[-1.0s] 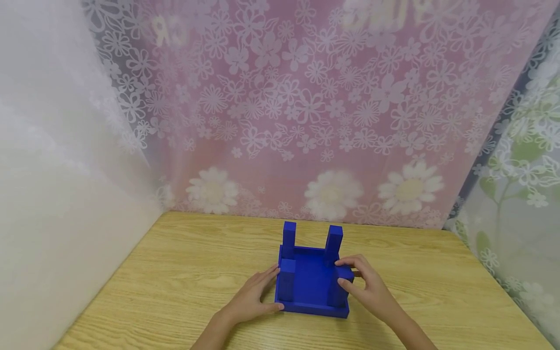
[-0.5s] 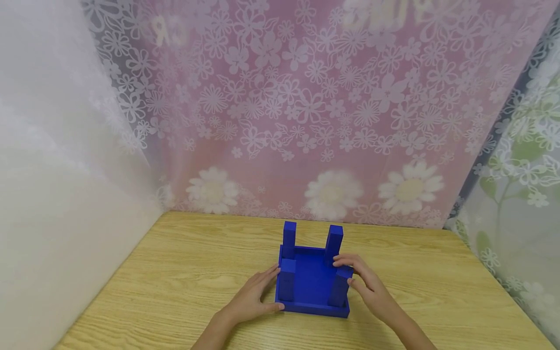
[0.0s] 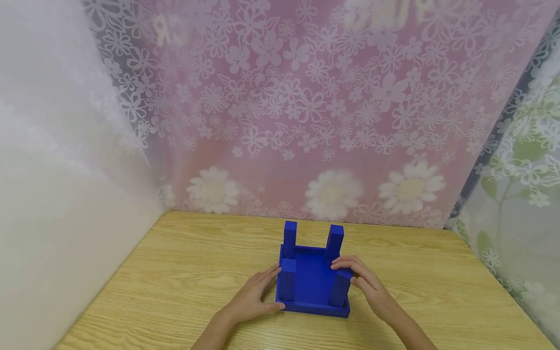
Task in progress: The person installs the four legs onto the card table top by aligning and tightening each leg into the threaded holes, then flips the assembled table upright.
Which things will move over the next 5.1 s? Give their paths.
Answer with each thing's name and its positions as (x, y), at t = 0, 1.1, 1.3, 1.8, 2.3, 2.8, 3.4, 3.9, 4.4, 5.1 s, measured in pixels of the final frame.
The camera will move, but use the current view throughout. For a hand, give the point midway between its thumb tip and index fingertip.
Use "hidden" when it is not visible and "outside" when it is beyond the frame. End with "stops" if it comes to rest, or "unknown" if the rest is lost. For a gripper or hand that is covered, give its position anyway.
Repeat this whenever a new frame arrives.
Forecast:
blue square table leg: (341, 287) (342, 286) (342, 286) (341, 286) (342, 286) (342, 286) (342, 286) (342, 286) (342, 283) (343, 272)
right hand: (346, 268) (345, 268) (343, 268) (343, 269) (345, 269) (343, 288) (339, 294) (339, 295) (339, 294) (346, 288)

